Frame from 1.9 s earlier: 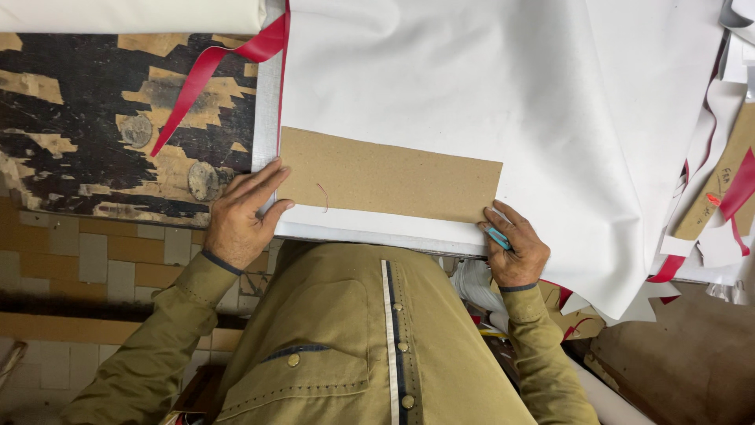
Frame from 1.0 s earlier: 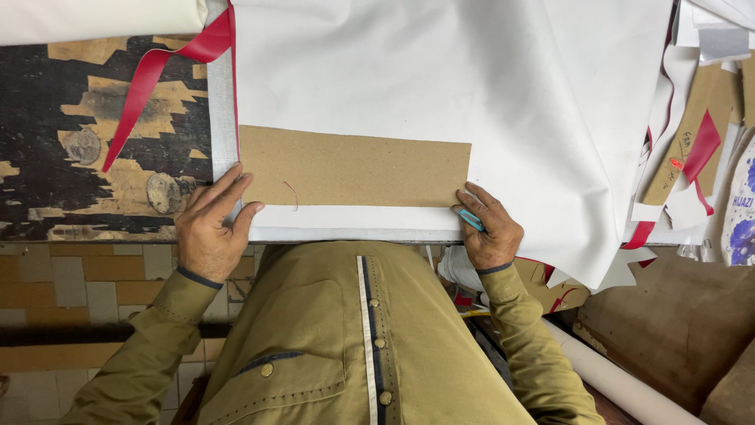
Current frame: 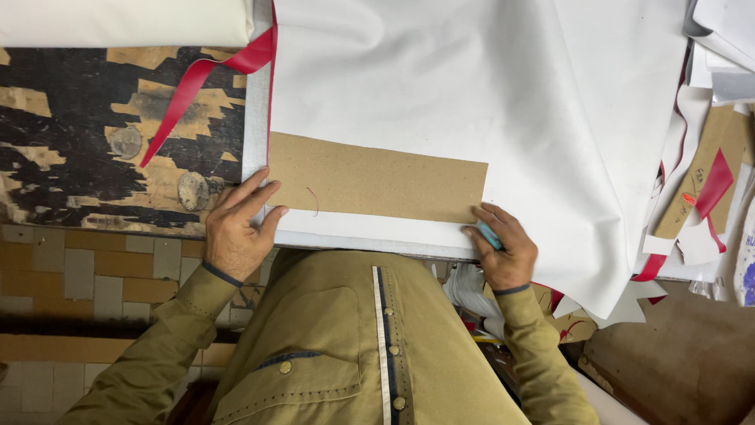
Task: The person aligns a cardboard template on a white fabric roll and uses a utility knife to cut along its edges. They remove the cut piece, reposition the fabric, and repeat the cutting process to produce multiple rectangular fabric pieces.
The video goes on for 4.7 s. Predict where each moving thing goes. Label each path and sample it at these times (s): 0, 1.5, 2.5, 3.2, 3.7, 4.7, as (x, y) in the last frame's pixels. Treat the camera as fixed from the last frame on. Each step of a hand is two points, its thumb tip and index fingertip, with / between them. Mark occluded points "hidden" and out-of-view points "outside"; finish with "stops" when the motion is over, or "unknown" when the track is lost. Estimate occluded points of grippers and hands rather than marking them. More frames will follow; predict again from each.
blue utility knife: (490, 235) (363, 152) (527, 167) (494, 187) stops
left hand: (283, 209)/(275, 184) (337, 211)/(318, 175) (332, 208)/(311, 172) (476, 181)/(485, 164) (480, 181)/(491, 157) (477, 183)/(489, 158)
right hand: (468, 234)/(476, 213) (364, 161)/(346, 142) (534, 170)/(522, 162) (490, 191)/(501, 169) (493, 187)/(501, 167) (491, 185)/(500, 162)

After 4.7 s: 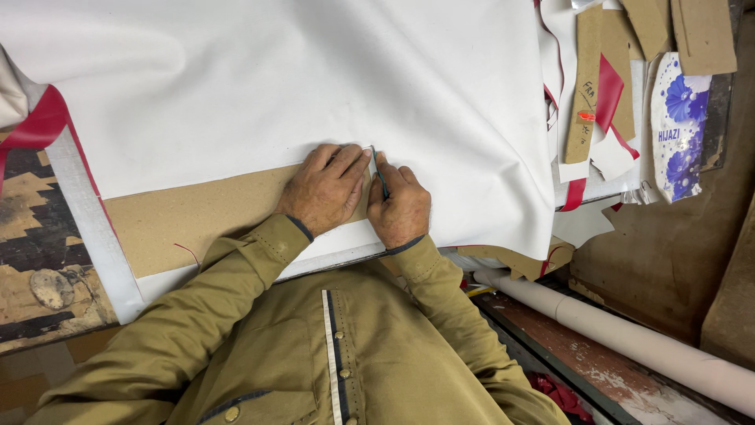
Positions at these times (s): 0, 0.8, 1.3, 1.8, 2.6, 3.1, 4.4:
brown cardboard template: (236, 213) (255, 219) (275, 223) (53, 197) (18, 193) stops
blue utility knife: (381, 177) (397, 263) (425, 260) (366, 163) (345, 204) (471, 173) (628, 157)
rectangular white and red fabric piece: hidden hidden (276, 229) (276, 229) (262, 241) (332, 222) (582, 84)
left hand: (364, 182)/(367, 153) (360, 177)/(365, 146) (297, 240)/(280, 165) (153, 157)/(108, 71) (247, 239)/(274, 168) (230, 227)/(241, 212) (180, 223)/(147, 194)
right hand: (380, 178)/(381, 153) (396, 270)/(398, 241) (423, 267)/(419, 246) (352, 199)/(361, 151) (344, 214)/(336, 200) (429, 207)/(442, 169) (596, 128)/(608, 133)

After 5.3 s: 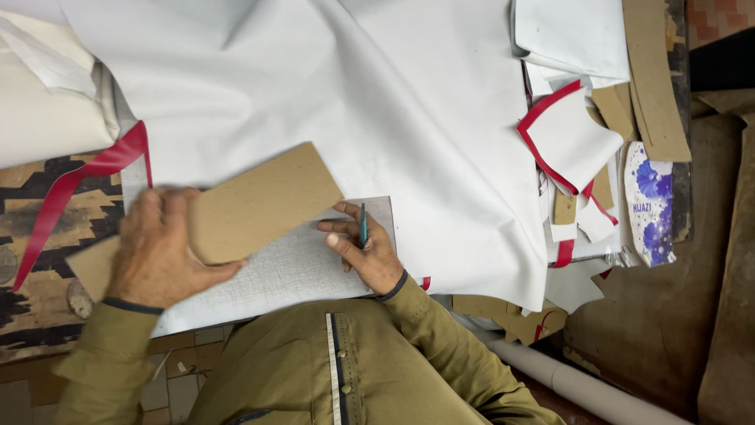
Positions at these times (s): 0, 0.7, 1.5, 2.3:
brown cardboard template: (215, 224) (622, 149) (582, 122) (582, 122)
blue utility knife: (363, 227) (610, 278) (543, 223) (491, 194)
large white fabric sheet with red underside: (330, 118) (349, 124) (369, 122) (337, 116)
left hand: (243, 264)/(193, 191) (171, 189)/(107, 161) (223, 155)/(188, 136) (121, 90)/(88, 85)
right hand: (334, 234)/(341, 207) (650, 264)/(621, 244) (521, 223)/(532, 213) (466, 199)/(471, 190)

